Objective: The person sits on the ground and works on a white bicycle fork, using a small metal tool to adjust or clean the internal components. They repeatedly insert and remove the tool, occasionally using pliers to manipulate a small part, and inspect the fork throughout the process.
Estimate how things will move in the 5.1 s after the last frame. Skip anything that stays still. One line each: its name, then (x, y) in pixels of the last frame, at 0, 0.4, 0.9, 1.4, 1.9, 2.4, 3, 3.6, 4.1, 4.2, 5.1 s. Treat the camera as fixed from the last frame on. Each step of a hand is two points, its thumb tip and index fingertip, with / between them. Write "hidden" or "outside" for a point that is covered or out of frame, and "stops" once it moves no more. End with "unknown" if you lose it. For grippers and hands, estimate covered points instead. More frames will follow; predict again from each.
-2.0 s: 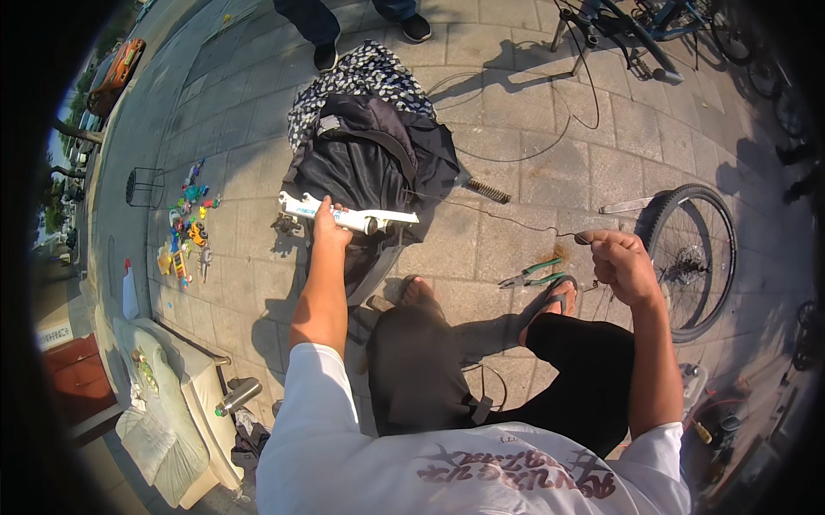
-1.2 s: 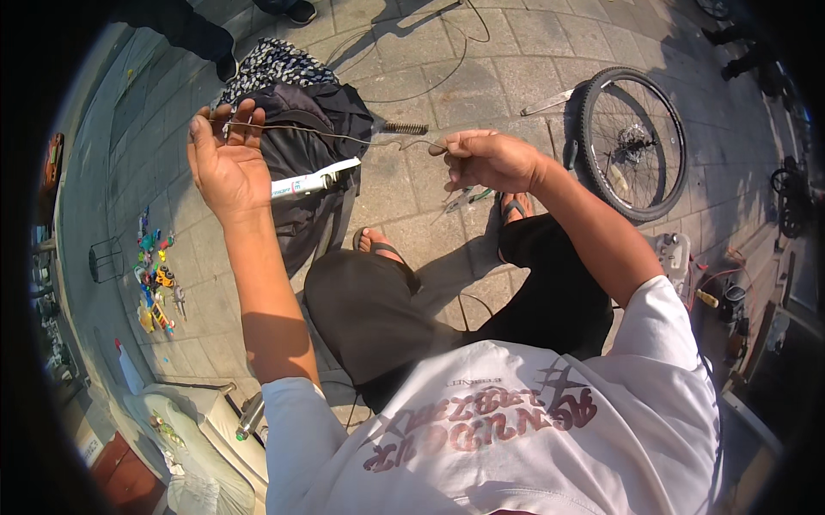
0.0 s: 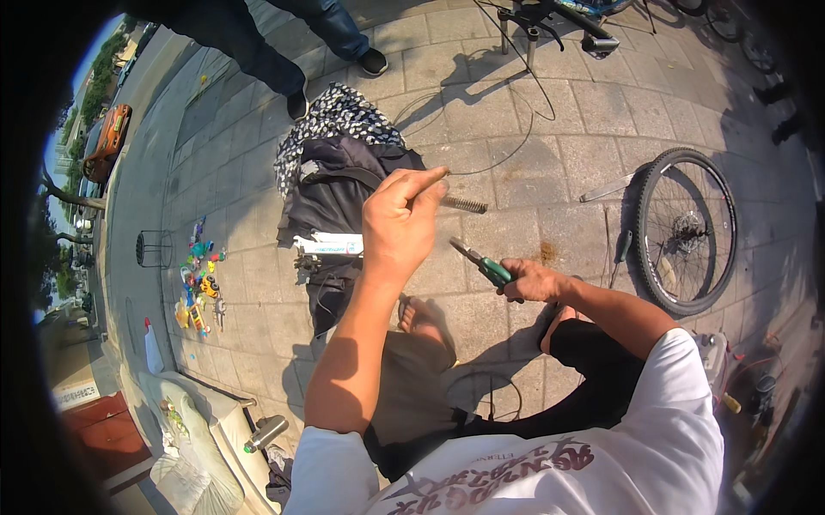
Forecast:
long bent metal wire: (446, 174) (440, 163) (437, 166) (437, 167) (438, 223) (452, 198) (447, 178) (459, 188) (461, 197) (460, 197) (448, 231)
green-handled pliers: (482, 263) (510, 198) (497, 201) (496, 202) (506, 240) (506, 247) (492, 237) (501, 248) (508, 248) (507, 248) (508, 265)
left hand: (442, 189)/(443, 172) (427, 180)/(428, 164) (428, 180)/(428, 162) (429, 181)/(432, 163) (423, 226)/(444, 213) (435, 212)/(443, 197) (436, 195)/(442, 177) (450, 207)/(456, 191) (446, 213)/(456, 198) (446, 214)/(456, 198) (435, 236)/(455, 220)
right hand: (505, 291)/(499, 285) (540, 247)/(523, 222) (535, 246)/(513, 216) (526, 246)/(516, 221) (537, 284)/(537, 271) (539, 292)/(521, 276) (512, 297)/(490, 274) (522, 307)/(509, 288) (520, 319)/(536, 309) (520, 322)/(537, 309) (530, 326)/(538, 318)

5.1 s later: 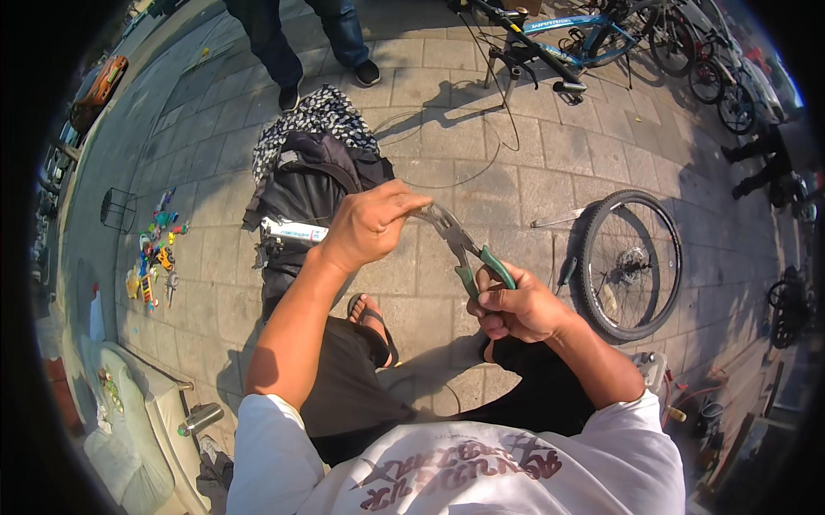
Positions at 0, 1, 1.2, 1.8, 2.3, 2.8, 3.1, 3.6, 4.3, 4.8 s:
long bent metal wire: (419, 210) (449, 185) (449, 184) (457, 181) (438, 180) (434, 185) (425, 201) (428, 229) (426, 216) (433, 205)
green-handled pliers: (464, 248) (494, 219) (496, 219) (500, 210) (492, 210) (492, 215) (495, 229) (497, 254) (499, 251) (484, 238)
left hand: (406, 213)/(426, 201) (441, 200)/(441, 190) (444, 200)/(442, 193) (447, 198)/(446, 195) (438, 190)/(439, 180) (434, 195)/(437, 188) (427, 214)/(436, 197) (420, 233)/(432, 222) (419, 226)/(427, 211) (427, 214)/(430, 204)
right hand: (480, 299)/(487, 293) (501, 258)/(489, 241) (503, 256)/(490, 242) (505, 251)/(492, 234) (502, 247)/(494, 228) (510, 245)/(501, 223) (517, 262)/(507, 247) (515, 285)/(504, 279) (521, 285)/(511, 277) (499, 279)/(488, 267)

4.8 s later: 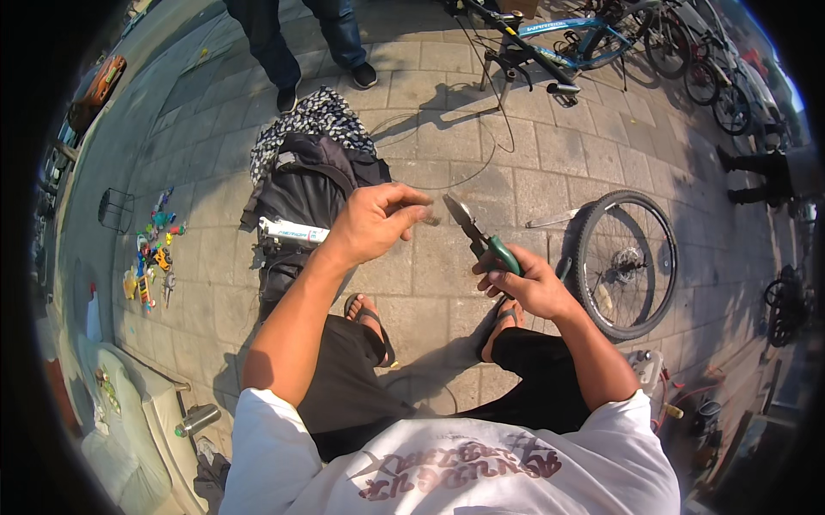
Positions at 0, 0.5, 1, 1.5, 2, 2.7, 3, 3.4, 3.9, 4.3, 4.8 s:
white bicycle fork with fender: (299, 232) (299, 232) (299, 232) (299, 232) (299, 232) (299, 232) (299, 232) (299, 232) (306, 190) (129, 307) (106, 421)
long bent metal wire: (429, 203) (434, 197) (434, 191) (434, 191) (391, 155) (394, 190) (385, 199) (414, 202) (367, 230) (231, 341) (205, 495)
green-handled pliers: (480, 238) (483, 233) (484, 226) (481, 223) (463, 244) (449, 292) stops
left hand: (423, 212)/(427, 202) (431, 210)/(431, 206) (435, 204)/(435, 206) (435, 201)/(433, 201) (394, 163)/(397, 162) (330, 129)/(339, 132) (331, 139)/(337, 142) (309, 229)/(312, 247) (267, 222)/(274, 223) (112, 306)/(121, 311) (100, 445)/(106, 453)
right hand: (494, 275)/(483, 264) (495, 270)/(482, 253) (493, 260)/(487, 252) (493, 255)/(489, 241) (474, 272)/(478, 263) (448, 257)/(437, 260) (441, 255)/(434, 255) (477, 233)/(477, 234) (457, 241)/(454, 239) (402, 339)/(371, 320) (376, 465)/(323, 473)

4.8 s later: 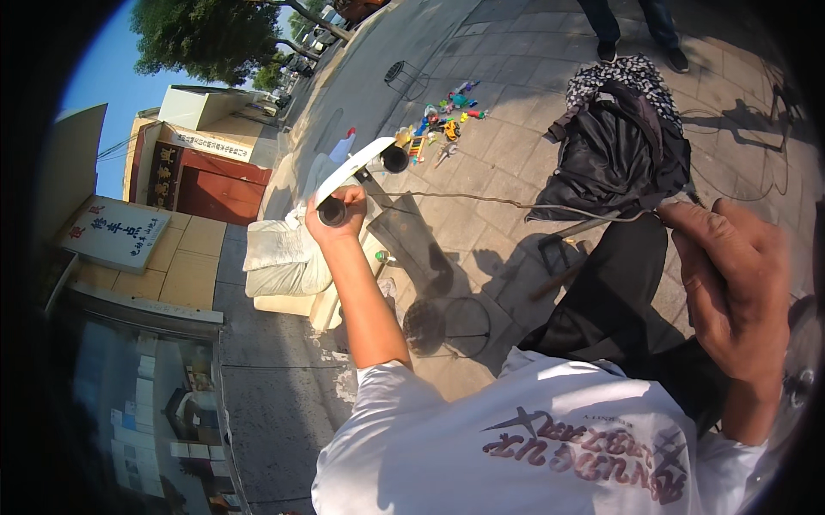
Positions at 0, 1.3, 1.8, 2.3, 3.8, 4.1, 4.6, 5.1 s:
white bicycle fork with fender: (355, 170) (446, 188) (460, 188) (462, 189) (464, 199) (467, 201) (472, 199) (471, 149)
long bent metal wire: (503, 201) (480, 169) (496, 180) (465, 203) (454, 223) (461, 219) (472, 220) (498, 206)
left hand: (316, 190)/(318, 197) (404, 194)/(412, 196) (410, 197)/(415, 201) (413, 197)/(432, 202) (419, 202)/(428, 207) (420, 200)/(433, 207) (423, 195)/(433, 202) (410, 139)/(416, 148)
right hand: (694, 248)/(673, 207) (536, 206)/(533, 190) (539, 198)/(540, 197) (494, 251)/(488, 239) (481, 273)/(472, 251) (485, 272)/(479, 250) (493, 272)/(493, 246) (548, 225)/(544, 222)

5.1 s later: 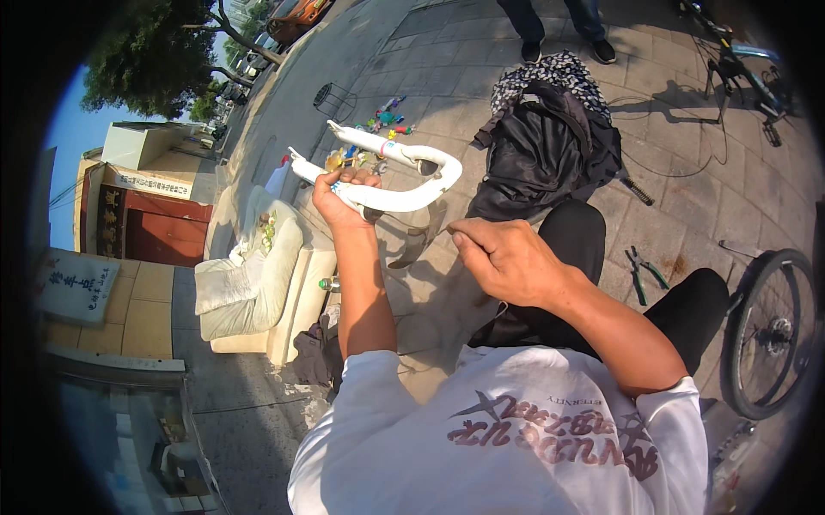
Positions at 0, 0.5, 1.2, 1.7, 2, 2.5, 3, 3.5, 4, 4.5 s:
white bicycle fork with fender: (384, 178) (327, 141) (197, 82) (244, 194) (223, 194) (191, 182) (252, 203) (324, 223) (344, 226) (349, 228)
long bent metal wire: (415, 230) (432, 242) (420, 193) (429, 200) (443, 203) (368, 248) (363, 233) (393, 227) (401, 229) (400, 226)
left hand: (331, 170)/(338, 179) (266, 147)/(270, 149) (127, 140)/(147, 136) (190, 114)/(218, 129) (192, 114)/(216, 126) (214, 139)/(229, 144) (268, 173)/(287, 175) (343, 203)/(346, 211) (361, 219)/(364, 223) (369, 217)/(371, 223)
right hand: (466, 242)/(463, 239) (488, 249)/(471, 253) (505, 207)/(476, 213) (516, 213)/(487, 213) (516, 212)/(493, 209) (456, 291)/(427, 256) (427, 283)/(405, 261) (430, 249)/(423, 247) (426, 244)/(430, 260) (422, 233)/(429, 253)

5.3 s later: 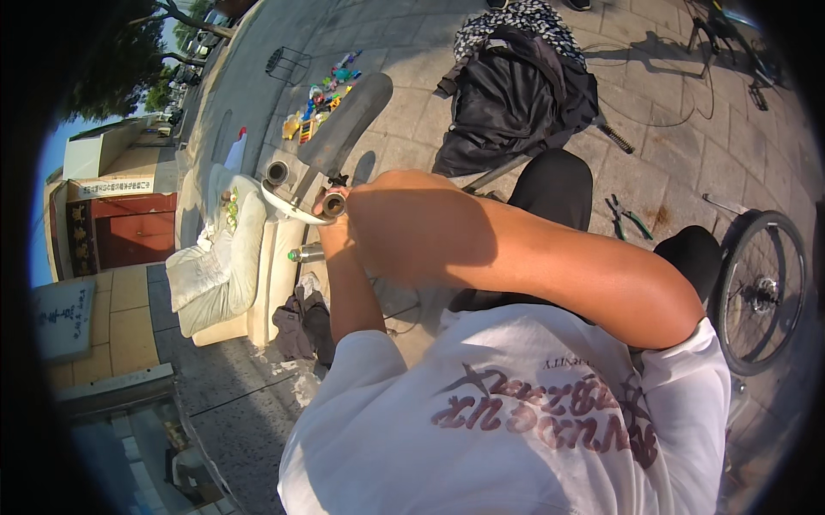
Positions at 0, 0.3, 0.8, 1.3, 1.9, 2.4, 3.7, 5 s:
white bicycle fork with fender: (302, 196) (304, 195) (282, 183) (273, 176) (303, 193) (298, 189) (284, 199) (301, 195)
long bent metal wire: hidden hidden hidden hidden (350, 237) (349, 252) (337, 256) (334, 262)
left hand: (321, 185)/(327, 191) (322, 188)/(328, 193) (319, 176)/(324, 179) (323, 182)/(328, 186) (317, 183)/(322, 186) (316, 190)/(314, 200) (300, 189)/(303, 192) (311, 187)/(315, 189)
right hand: (385, 250)/(385, 243) (391, 246)/(392, 244) (371, 224)/(373, 221) (366, 234)/(366, 228) (389, 305)/(382, 295) (425, 335)/(421, 319) (383, 310)/(371, 291) (379, 329)/(368, 317)

